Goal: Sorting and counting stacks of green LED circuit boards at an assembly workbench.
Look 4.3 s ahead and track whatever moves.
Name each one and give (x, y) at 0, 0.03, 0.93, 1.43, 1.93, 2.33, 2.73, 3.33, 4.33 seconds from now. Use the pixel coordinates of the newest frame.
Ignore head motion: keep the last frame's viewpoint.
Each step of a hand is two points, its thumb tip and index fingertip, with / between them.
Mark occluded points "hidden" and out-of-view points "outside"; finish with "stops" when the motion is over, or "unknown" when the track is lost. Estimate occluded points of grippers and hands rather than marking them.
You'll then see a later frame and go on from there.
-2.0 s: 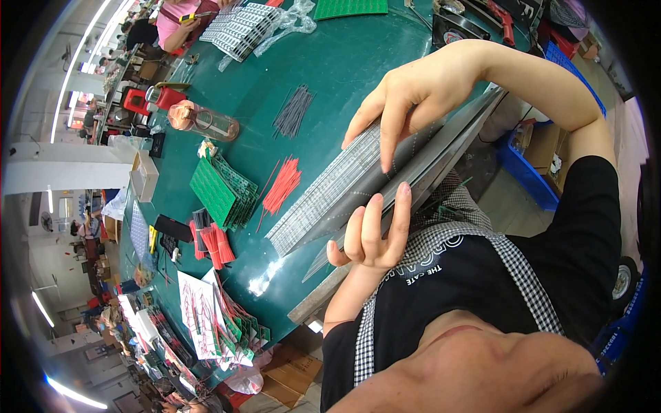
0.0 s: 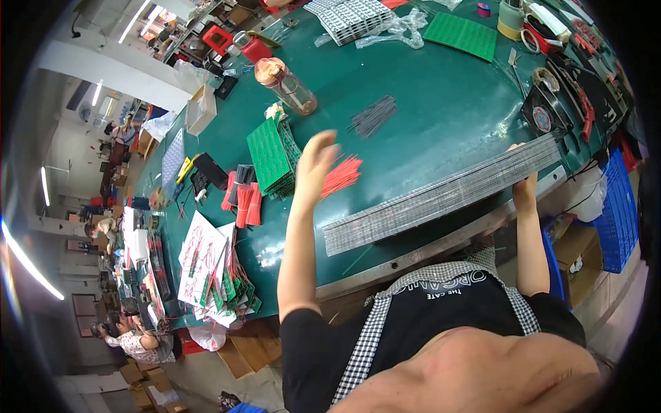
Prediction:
stack of white panels: (444, 198) (443, 198) (436, 205) (433, 199) (451, 176) (445, 198) (440, 207) (439, 206) (396, 78)
bunch of loose black wires: (374, 116) (374, 116) (376, 104) (334, 121) (306, 142) (316, 131) stops
left hand: (343, 147)/(332, 136) (353, 144)/(336, 124) (363, 110)/(363, 106) (326, 126)/(326, 122) (342, 142)/(332, 116) (379, 251)/(332, 203) (372, 231)/(350, 223) (372, 228)/(356, 224) (350, 84)/(348, 97)
right hand: (521, 175)/(510, 155) (519, 174)/(509, 156) (502, 175)/(504, 165) (499, 176)/(501, 154) (518, 154)/(511, 144) (505, 166)/(505, 156) (513, 167)/(503, 149) (500, 164)/(498, 168) (434, 46)/(444, 61)

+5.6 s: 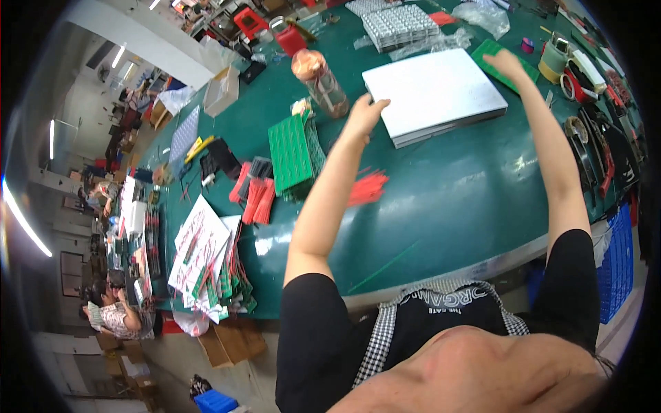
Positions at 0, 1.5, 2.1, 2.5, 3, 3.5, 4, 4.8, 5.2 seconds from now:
stack of green circuit boards: (295, 154) (301, 155) (292, 157) (292, 150) (282, 155) (453, 187) (461, 201) stops
left hand: (385, 100)/(375, 96) (287, 160)/(272, 168) (278, 152)/(281, 165) (278, 146)/(284, 155) (275, 154)/(278, 152) (430, 187)/(438, 176) (440, 198)/(431, 176) (475, 221)/(452, 171) (453, 225)/(453, 199)
right hand: (479, 58)/(492, 63) (300, 136)/(318, 135) (275, 141)/(284, 144) (280, 138)/(285, 139) (286, 148)/(295, 139) (445, 186)/(469, 156) (456, 200)/(479, 161) (482, 206)/(489, 162) (483, 208)/(478, 184)

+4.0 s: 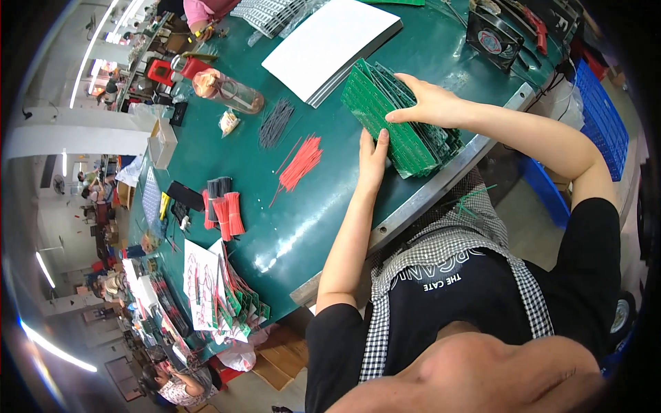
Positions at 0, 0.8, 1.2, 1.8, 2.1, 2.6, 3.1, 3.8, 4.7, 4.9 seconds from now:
stack of green circuit boards: (401, 120) (394, 118) (391, 120) (378, 126) (379, 126) (378, 133) (376, 135) (373, 139) (400, 130) (397, 126)
green circuit board: hidden hidden hidden hidden hidden (398, 125) (395, 125) (398, 119) (436, 35) (438, 34)
left hand: (381, 127)/(368, 113) (423, 131)/(376, 96) (403, 144)/(389, 121) (399, 146)/(393, 122) (398, 147)/(383, 128) (378, 157)/(370, 145) (375, 163)/(367, 151) (375, 162)/(366, 149) (377, 161)/(363, 138) (372, 155)/(335, 124)
right hand: (393, 120)/(404, 76) (423, 114)/(410, 71) (423, 115)/(408, 96) (410, 128)/(406, 105) (419, 112)/(421, 105) (430, 106)/(432, 103) (431, 104)/(433, 102) (422, 111)/(423, 92) (444, 40)/(458, 37) (439, 78)/(451, 76)

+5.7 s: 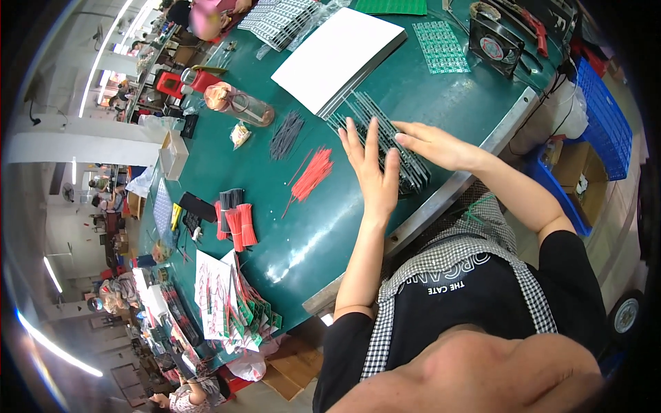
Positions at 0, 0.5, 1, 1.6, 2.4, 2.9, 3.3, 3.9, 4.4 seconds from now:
stack of green circuit boards: (384, 142) (381, 142) (375, 147) stops
green circuit board: hidden hidden (403, 133) (403, 133) (419, 133) (421, 114) (421, 114) hidden hidden
green circuit board: hidden hidden hidden hidden hidden hidden (412, 132) (424, 117) hidden
green circuit board: hidden hidden hidden hidden hidden hidden hidden (388, 142) (425, 132)
left hand: (392, 149)/(374, 122) (391, 158)/(387, 137) (386, 165)/(382, 141) (388, 164)/(382, 139) (386, 164)/(380, 141) stops
right hand: (399, 138)/(397, 120) (403, 147)/(394, 117) (415, 143)/(399, 127) (413, 145)/(397, 124) (436, 131)/(426, 110) (423, 133)/(418, 108) (437, 137)/(426, 114) (402, 165)/(397, 140) (454, 131)/(450, 115)

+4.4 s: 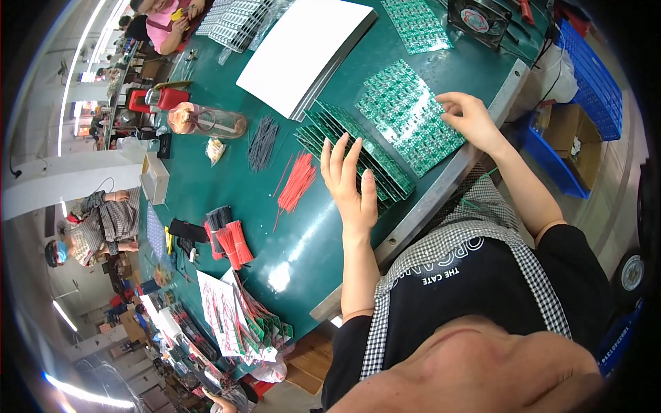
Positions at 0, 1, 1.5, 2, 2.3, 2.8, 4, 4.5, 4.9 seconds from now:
green circuit board: hidden hidden (391, 127) (412, 110) (412, 110) hidden hidden hidden hidden
green circuit board: hidden hidden hidden hidden (371, 148) (409, 118) (411, 115) hidden hidden
left hand: (372, 169)/(360, 141) (364, 165)/(368, 157) unknown
right hand: (443, 115)/(436, 98) (420, 127)/(416, 104) (417, 123)/(409, 109) (395, 158)/(389, 131) (386, 164)/(379, 144) (441, 116)/(438, 97) (378, 170)/(367, 131) (443, 121)/(433, 105) (387, 165)/(380, 140)

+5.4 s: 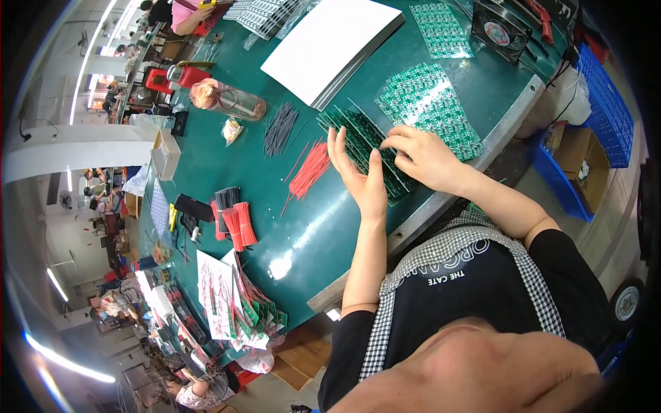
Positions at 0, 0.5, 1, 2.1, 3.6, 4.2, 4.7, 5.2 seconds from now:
green circuit board: (380, 139) (388, 135) (383, 135) (402, 121) hidden hidden hidden hidden
green circuit board: hidden hidden hidden hidden hidden hidden (371, 135) (444, 107)
left hand: (378, 150)/(343, 128) (365, 156)/(340, 131) (381, 146)/(365, 127) (364, 151)/(331, 134) (370, 150)/(337, 131) (359, 147)/(336, 134) (363, 148)/(337, 132) (373, 161)/(336, 132)
right hand: (396, 156)/(388, 143) (404, 150)/(408, 140) (392, 153)/(403, 155) (443, 127)/(430, 108) (470, 129)/(464, 102) (384, 182)/(379, 146) (394, 171)/(384, 140) (476, 124)/(477, 96)

